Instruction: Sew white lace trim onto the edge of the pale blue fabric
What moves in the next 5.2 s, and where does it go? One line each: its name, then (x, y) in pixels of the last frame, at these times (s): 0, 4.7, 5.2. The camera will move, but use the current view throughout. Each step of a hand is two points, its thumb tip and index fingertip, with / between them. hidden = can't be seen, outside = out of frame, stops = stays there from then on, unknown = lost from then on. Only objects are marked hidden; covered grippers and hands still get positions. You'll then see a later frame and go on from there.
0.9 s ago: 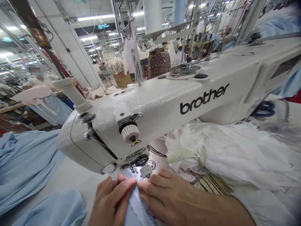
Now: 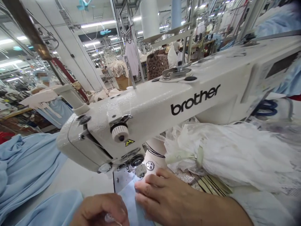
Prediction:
pale blue fabric piece: (134, 208) (132, 198) (131, 197)
right hand: (147, 209)/(142, 201) (140, 201)/(136, 198) (141, 199)/(136, 197)

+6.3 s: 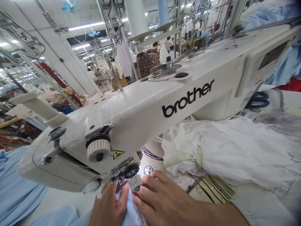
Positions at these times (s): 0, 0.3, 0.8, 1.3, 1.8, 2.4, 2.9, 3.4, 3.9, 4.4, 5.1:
pale blue fabric piece: (128, 215) (128, 216) (127, 213) (129, 221) (127, 221) (126, 223) (127, 223) outside outside outside outside
white lace trim strip: (139, 217) (139, 216) (138, 213) (137, 215) (134, 214) (133, 216) (135, 215) (137, 222) (136, 213) (139, 224) outside
left hand: (125, 183)/(123, 188) (125, 184)/(124, 190) (123, 183)/(124, 183) (125, 200)/(129, 185) (124, 198)/(128, 186) (123, 198)/(127, 189) (122, 198)/(127, 191) (123, 197)/(130, 185) (123, 197)/(128, 186) (128, 197)/(131, 185) (125, 199)/(132, 189)
right hand: (139, 200)/(134, 196) (138, 201)/(133, 194) (139, 198)/(131, 194) (140, 201)/(132, 195) (138, 206)/(133, 198) (138, 202)/(131, 198) (139, 202)/(131, 195) (142, 202)/(136, 200) (140, 217)/(138, 190) (142, 221)/(139, 194) (142, 217)/(142, 195)

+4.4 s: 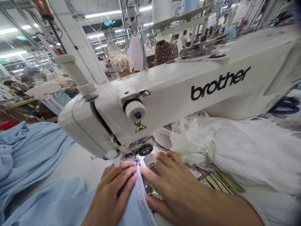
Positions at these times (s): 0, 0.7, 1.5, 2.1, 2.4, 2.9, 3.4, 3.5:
pale blue fabric piece: (130, 212) outside (129, 224) (134, 214) (134, 200) stops
white lace trim strip: (143, 201) outside (147, 210) (145, 203) (143, 195) stops
left hand: (134, 177)/(138, 167) (131, 178)/(138, 171) (129, 178)/(139, 169) (134, 186)/(138, 167) (130, 182)/(136, 168) (127, 180)/(138, 166) (128, 181)/(137, 168) (129, 181)/(137, 167)
right hand: (146, 199)/(144, 177) (146, 196)/(147, 178) (146, 198)/(146, 179) (147, 198)/(144, 178) (147, 202)/(147, 180) (148, 199)/(146, 179) (148, 198)/(150, 187) (148, 201)/(151, 189)

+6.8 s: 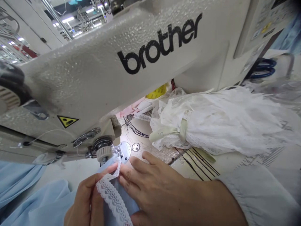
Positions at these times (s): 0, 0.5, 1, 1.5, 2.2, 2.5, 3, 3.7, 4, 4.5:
pale blue fabric piece: (111, 212) (109, 212) (110, 218) (102, 219) (105, 218) (105, 214) stops
white lace trim strip: hidden hidden (114, 200) (122, 205) (123, 205) (122, 202) stops
right hand: (124, 218)/(124, 179) (124, 224)/(126, 182) (125, 212)/(122, 189) outside/(131, 218) outside/(133, 221) outside/(132, 211) outside/(135, 208) (134, 217)/(131, 203) (135, 206)/(133, 200) (137, 206)/(132, 198)

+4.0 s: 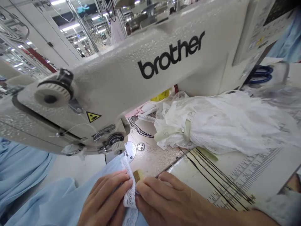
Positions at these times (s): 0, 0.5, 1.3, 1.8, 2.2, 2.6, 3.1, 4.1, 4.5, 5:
pale blue fabric piece: (115, 206) (115, 206) (119, 201) (122, 195) (121, 199) (121, 200) (120, 195) (116, 190) (119, 189) (116, 185)
white lace trim strip: (130, 196) (131, 197) (130, 190) (130, 187) (128, 189) (128, 189) (126, 184) (122, 179) stops
left hand: (123, 195)/(133, 184) (122, 195)/(134, 183) (120, 175)/(125, 162) (122, 176)/(126, 160) (122, 172)/(124, 158) (121, 179)/(125, 166) (120, 174)/(126, 160) (117, 168)/(124, 157) (114, 171)/(125, 161) (117, 173)/(126, 166)
right hand: (142, 200)/(139, 195) (144, 200)/(138, 193) (143, 208)/(137, 199) (142, 201)/(139, 194) (137, 199)/(135, 193) (137, 200)/(134, 193) (136, 190)/(136, 186) (131, 181)/(129, 173) (132, 180)/(132, 174) (140, 193)/(136, 185)

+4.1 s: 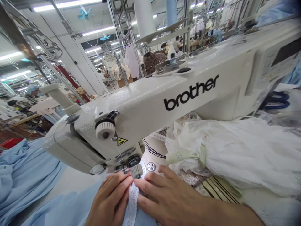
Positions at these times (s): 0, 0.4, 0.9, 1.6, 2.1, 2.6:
pale blue fabric piece: (126, 217) (129, 216) (126, 211) (123, 217) outside outside
white lace trim strip: (133, 204) (133, 205) (134, 203) (132, 205) outside (129, 222)
left hand: (127, 189)/(134, 178) (124, 193)/(136, 182) (127, 196)/(136, 188) (127, 191)/(137, 182) (117, 178)/(124, 175) (123, 159)/(120, 164)
right hand: (142, 208)/(140, 197) (143, 207)/(143, 198) outside/(147, 214) (148, 212)/(141, 202) outside/(134, 218) outside/(137, 221)

